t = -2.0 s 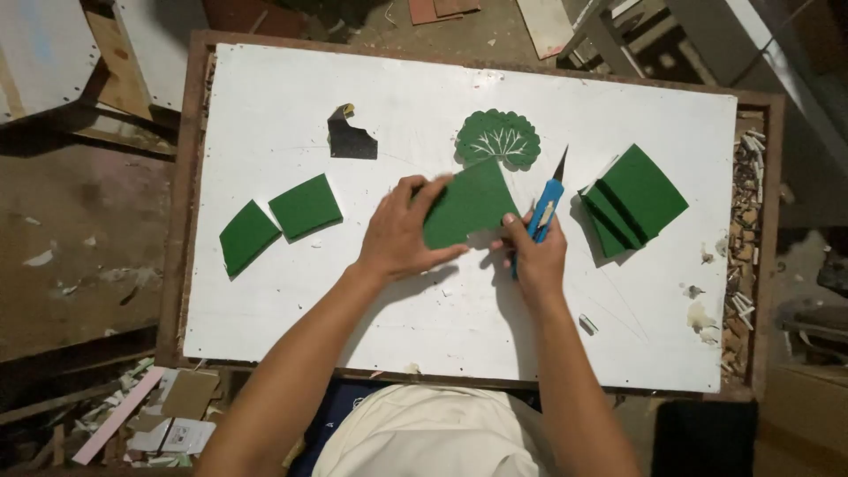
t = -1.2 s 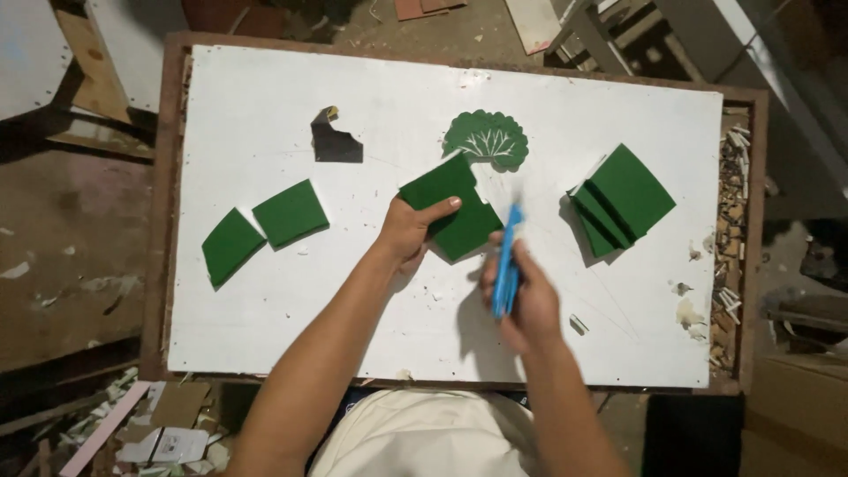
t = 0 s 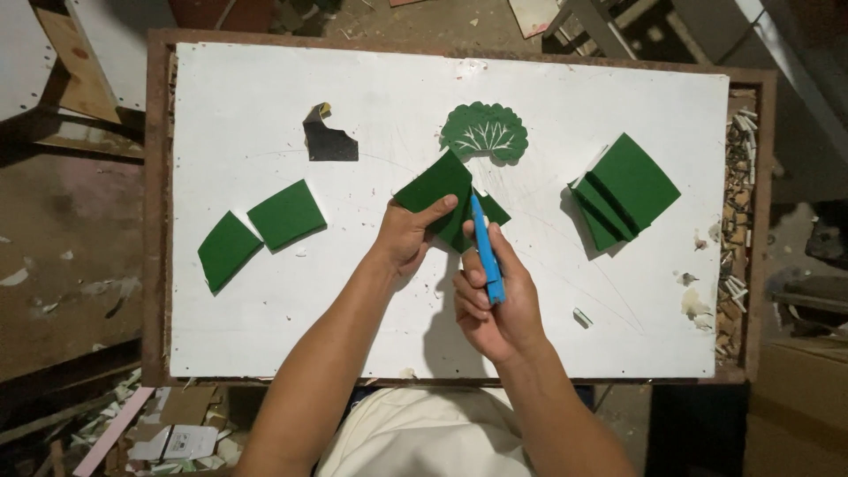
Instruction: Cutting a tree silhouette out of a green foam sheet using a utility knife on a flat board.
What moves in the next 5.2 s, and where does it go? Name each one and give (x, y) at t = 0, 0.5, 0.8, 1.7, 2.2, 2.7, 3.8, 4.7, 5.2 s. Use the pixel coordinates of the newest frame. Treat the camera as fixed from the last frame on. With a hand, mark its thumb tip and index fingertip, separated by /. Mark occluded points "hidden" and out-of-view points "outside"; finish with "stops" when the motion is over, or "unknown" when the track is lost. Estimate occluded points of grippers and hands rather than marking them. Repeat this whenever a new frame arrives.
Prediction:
left hand: (453, 203)/(443, 180) (455, 202)/(450, 182) (455, 201)/(449, 182) (457, 203)/(449, 185) (460, 205)/(450, 184) (461, 207)/(450, 185) (465, 213)/(456, 196) stops

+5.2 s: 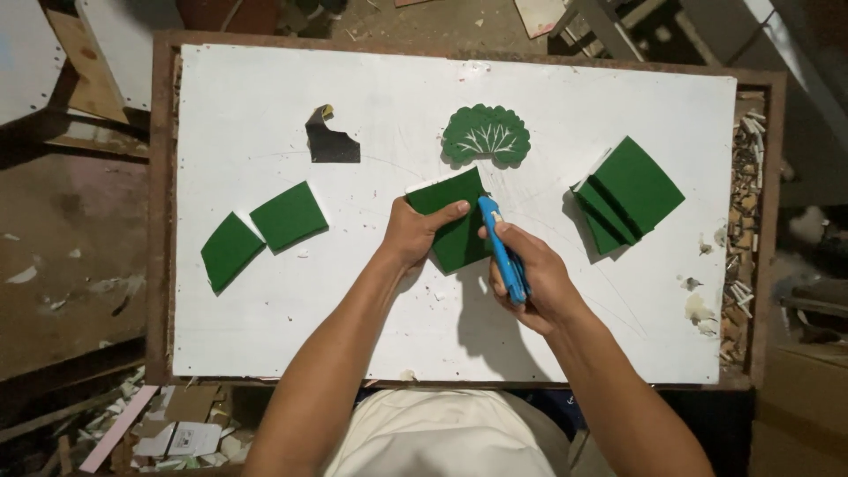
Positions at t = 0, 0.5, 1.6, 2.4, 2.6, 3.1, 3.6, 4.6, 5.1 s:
notched green foam sheet: (453, 217) (455, 219) (453, 216) (456, 221) (456, 222) (456, 221) (457, 222) (428, 217) (436, 210)
blue utility knife: (501, 246) (501, 245) (504, 236) (507, 244) (509, 243) (511, 240) (512, 238) (507, 181) (539, 228)
left hand: (470, 214)/(456, 201) (471, 213)/(458, 200) (471, 214)/(456, 199) (476, 221)/(460, 207) (474, 220)/(458, 207) (475, 218)/(458, 207) (476, 220)/(459, 208) (437, 214)/(428, 173) (443, 206)/(441, 157)
right hand: (504, 224)/(485, 234) (503, 222)/(482, 232) (506, 240)/(512, 210) (510, 238)/(509, 213) (511, 231)/(509, 206) (510, 227)/(505, 204) (511, 224)/(505, 202) (495, 201)/(511, 186) (520, 231)/(533, 224)

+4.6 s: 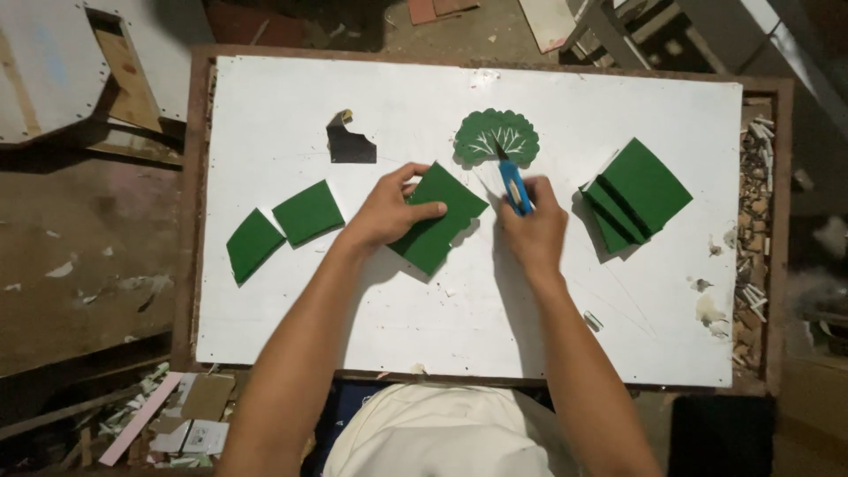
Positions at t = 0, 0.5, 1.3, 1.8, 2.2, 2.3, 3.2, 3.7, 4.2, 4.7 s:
notched green foam sheet: (436, 219) (444, 212) (441, 203) (442, 204) (443, 195) (443, 193) (448, 193) (448, 193) (447, 193) (451, 199)
blue utility knife: (514, 186) (545, 231) (483, 293) (500, 267) (500, 259) (506, 258) (505, 254) (507, 253) (506, 252) (513, 248)
left hand: (445, 215)/(437, 177) (451, 208)/(450, 162) (458, 235)/(451, 164) (460, 240)/(444, 170) (458, 238)/(458, 159) (456, 233)/(460, 158) (454, 229)/(461, 158) (457, 231)/(461, 159) (459, 230)/(458, 160) (462, 217)/(443, 165)
right hand: (502, 205)/(518, 191) (526, 234)/(539, 227) (496, 278)/(485, 270) (488, 275)/(503, 254) (491, 267)/(505, 246) (496, 267)/(510, 245) (503, 264)/(509, 238) (503, 266)/(507, 240) (500, 263)/(504, 238) (509, 258)/(515, 227)

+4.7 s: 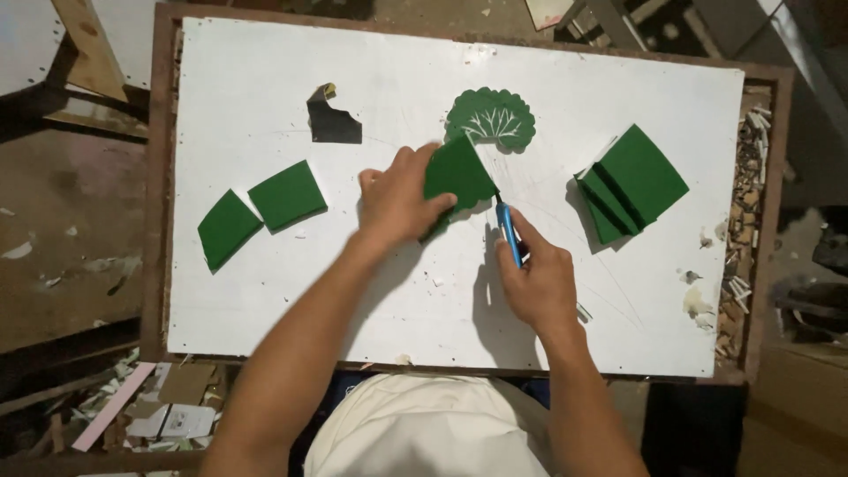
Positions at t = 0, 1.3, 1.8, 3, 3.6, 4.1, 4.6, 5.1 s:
notched green foam sheet: (445, 184) (436, 203) stops
blue utility knife: (509, 236) (498, 227) (495, 233) (518, 267) (498, 254) (503, 243) (498, 229) (519, 256)
left hand: (456, 203)/(437, 148) (460, 203)/(452, 189) stops
right hand: (504, 247)/(511, 215) (495, 241)/(501, 216) (493, 244)/(501, 222) (524, 250)/(519, 225) (511, 235)/(498, 211) (508, 214)/(494, 207) (500, 199)/(486, 212) (514, 242)/(524, 211)

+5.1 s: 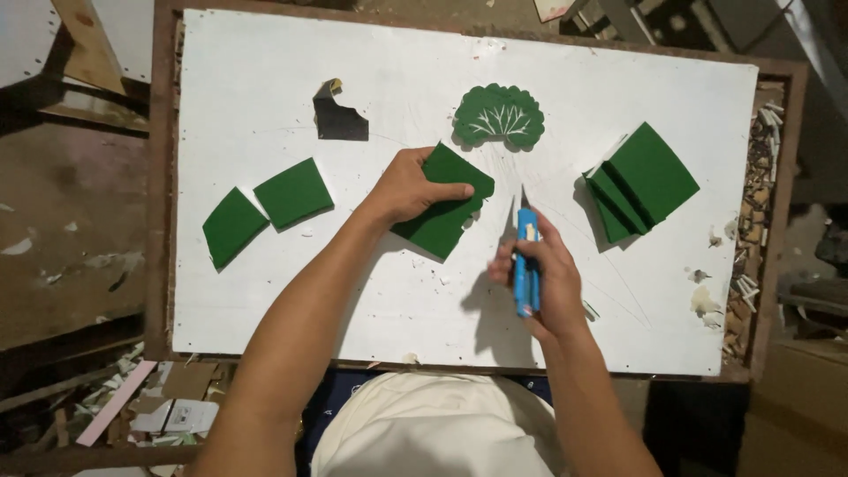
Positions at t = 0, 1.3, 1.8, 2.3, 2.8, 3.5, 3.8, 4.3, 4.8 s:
notched green foam sheet: (441, 200) (433, 197) (437, 206) (436, 207) (434, 208) (436, 206) (436, 206) (435, 206) (431, 214)
blue utility knife: (527, 254) (544, 231) (518, 243) (510, 243) (510, 244) (507, 239) (506, 238) (530, 229) (510, 211)
left hand: (473, 197)/(457, 180) (465, 187)/(447, 169) (468, 205)/(457, 182) (469, 207)/(456, 185) (468, 206)/(455, 184) (466, 204)/(454, 186) (466, 205)/(452, 185) (466, 206)/(454, 183) (459, 217)/(455, 188)
right hand: (523, 241)/(532, 209) (510, 238)/(549, 215) (512, 247)/(520, 212) (505, 248)/(507, 213) (507, 249)/(508, 215) (508, 245)/(511, 217) (508, 245)/(513, 216) (510, 238)/(523, 217) (488, 205)/(499, 189)

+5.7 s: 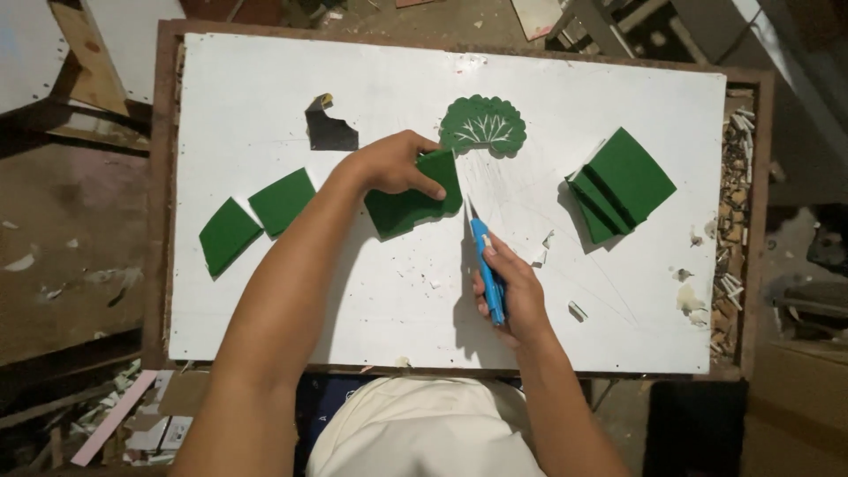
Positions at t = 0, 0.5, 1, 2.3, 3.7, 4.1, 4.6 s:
blue utility knife: (486, 265) (486, 263) (482, 258) (481, 247) (480, 250) (488, 235) (482, 235)
right hand: (491, 250)/(484, 231) (490, 244)/(475, 229) (487, 235)/(469, 221) (483, 229)/(476, 213) (478, 235)/(474, 215) (491, 255)/(495, 217) (483, 254)/(487, 215)

